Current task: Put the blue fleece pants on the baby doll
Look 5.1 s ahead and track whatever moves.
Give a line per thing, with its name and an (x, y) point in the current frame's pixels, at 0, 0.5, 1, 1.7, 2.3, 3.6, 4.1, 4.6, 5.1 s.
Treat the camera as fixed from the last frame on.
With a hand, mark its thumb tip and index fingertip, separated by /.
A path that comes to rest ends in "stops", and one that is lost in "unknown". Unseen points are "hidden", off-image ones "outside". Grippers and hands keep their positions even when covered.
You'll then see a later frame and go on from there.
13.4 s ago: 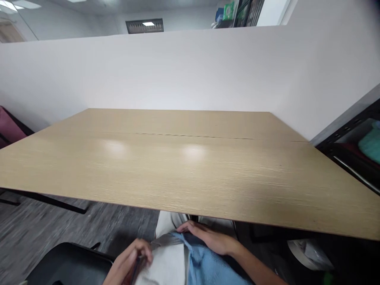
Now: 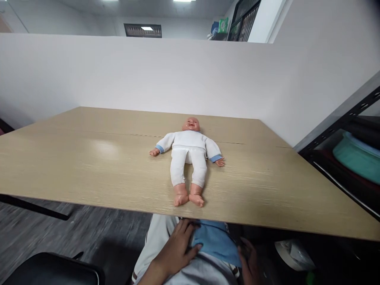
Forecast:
blue fleece pants: (214, 245) (213, 244) (204, 185) (192, 131) (189, 137) (185, 130) (191, 133) (193, 132) (186, 138)
left hand: (199, 247)/(200, 232) (200, 264)/(200, 236) (202, 209)/(206, 189) (200, 111)/(200, 117) (186, 131)/(192, 127) (189, 120)/(197, 108) (190, 120)/(186, 124) (189, 129)/(190, 125) (194, 126)/(194, 122)
right hand: (241, 245)/(240, 242) (233, 233)/(231, 233) (224, 181)/(220, 194) (212, 140)/(194, 124) (215, 133)/(213, 123) (203, 138)/(196, 122) (216, 136)/(214, 116) (210, 138)/(203, 124) (203, 155)/(198, 147)

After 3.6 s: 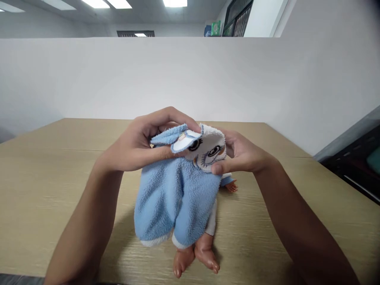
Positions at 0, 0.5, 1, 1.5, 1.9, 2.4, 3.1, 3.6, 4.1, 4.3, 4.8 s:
blue fleece pants: (181, 182) (191, 181) (196, 175) (183, 182) (197, 185) (195, 177) (197, 153) (201, 168) (200, 240) (196, 230) (191, 201)
left hand: (186, 154)/(199, 134) (189, 148)/(183, 150) (188, 165)/(189, 153) (195, 157)/(195, 147) (177, 183)/(173, 173) (171, 190)/(175, 163) (178, 148)/(178, 144) (192, 158)/(181, 167) (185, 225)/(178, 208) (181, 217)/(178, 205) (182, 195)/(179, 186)
right hand: (213, 179)/(198, 149) (235, 177)/(227, 140) (224, 178)/(209, 150) (212, 199)/(202, 181) (215, 200)/(188, 173) (209, 176)/(187, 153) (230, 154)/(210, 163) (204, 159)/(205, 162) (186, 229)/(183, 206) (191, 216)/(190, 204) (189, 190)/(192, 189)

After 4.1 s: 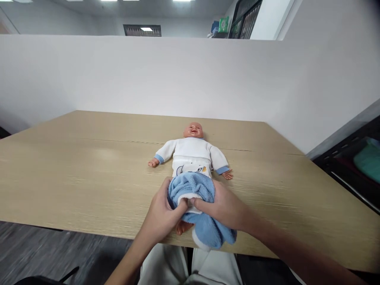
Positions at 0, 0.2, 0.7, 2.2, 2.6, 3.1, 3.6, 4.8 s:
blue fleece pants: (199, 203) (197, 200) (193, 182) (188, 207) (188, 205) (188, 202) (189, 194) (200, 197)
left hand: (188, 196)/(182, 185) (185, 192)/(182, 185) (186, 177)/(183, 171) (171, 202)/(170, 191) (171, 199)/(171, 191) (170, 196)/(170, 189) (169, 186)/(170, 184) (200, 182)/(199, 170)
right hand: (188, 197)/(187, 183) (192, 192)/(192, 184) (192, 174)/(194, 173) (190, 207)/(185, 189) (187, 203)/(182, 178) (188, 205)/(180, 178) (188, 196)/(183, 183) (214, 185)/(210, 174)

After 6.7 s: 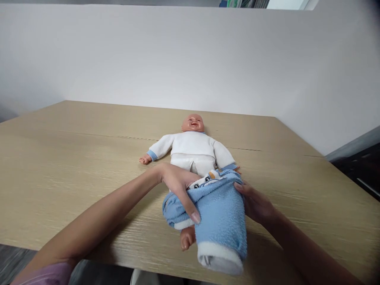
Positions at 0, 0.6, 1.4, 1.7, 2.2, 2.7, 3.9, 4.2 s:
blue fleece pants: (211, 212) (208, 203) (211, 205) (211, 204) (206, 203) (208, 221) (208, 229) (207, 226)
left hand: (192, 228)/(207, 222) (208, 203)/(213, 201) (199, 218)/(209, 202) (197, 218)/(211, 201) (196, 221)/(219, 204) (195, 235)/(208, 226) (212, 222)/(215, 197) (205, 225)/(214, 193)
right hand: (229, 182)/(212, 181) (230, 197)/(212, 187) (250, 235)/(204, 196) (241, 233)/(205, 195) (220, 213)/(210, 184) (214, 223)/(220, 197) (225, 234)/(228, 211) (221, 225)/(230, 205)

